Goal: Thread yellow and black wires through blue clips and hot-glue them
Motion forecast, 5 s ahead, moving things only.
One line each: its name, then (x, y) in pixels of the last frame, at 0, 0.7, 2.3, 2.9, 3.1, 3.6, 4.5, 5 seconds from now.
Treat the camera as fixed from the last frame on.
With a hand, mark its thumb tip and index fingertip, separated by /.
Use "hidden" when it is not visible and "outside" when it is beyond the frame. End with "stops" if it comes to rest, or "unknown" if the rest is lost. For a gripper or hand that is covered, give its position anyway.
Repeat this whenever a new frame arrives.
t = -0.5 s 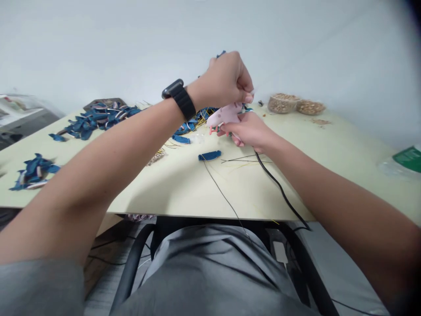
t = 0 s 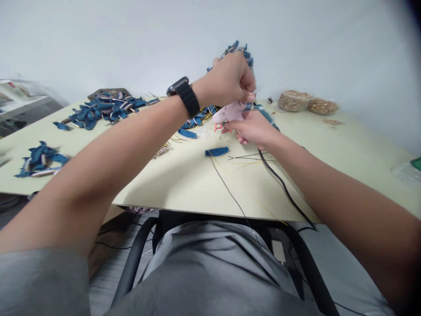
pink hot glue gun: (232, 112) (245, 104) (353, 143) (354, 147) stops
blue clip with yellow and black wires: (216, 151) (216, 151) (216, 151) (217, 151) (216, 152) (220, 147) (226, 135) (225, 135)
left hand: (252, 102)/(251, 104) (236, 120)/(240, 106) (203, 160)/(200, 151) (204, 158)/(204, 153) (206, 159)/(206, 154) (209, 151)/(209, 147) (219, 138)/(212, 143) (222, 135)/(214, 141)
right hand: (226, 127)/(225, 127) (232, 123)/(233, 123) (330, 155)/(339, 160) (243, 153)/(242, 154) (218, 150)/(213, 151) (223, 143)/(220, 146) (228, 134)/(217, 133) (227, 134)/(218, 134)

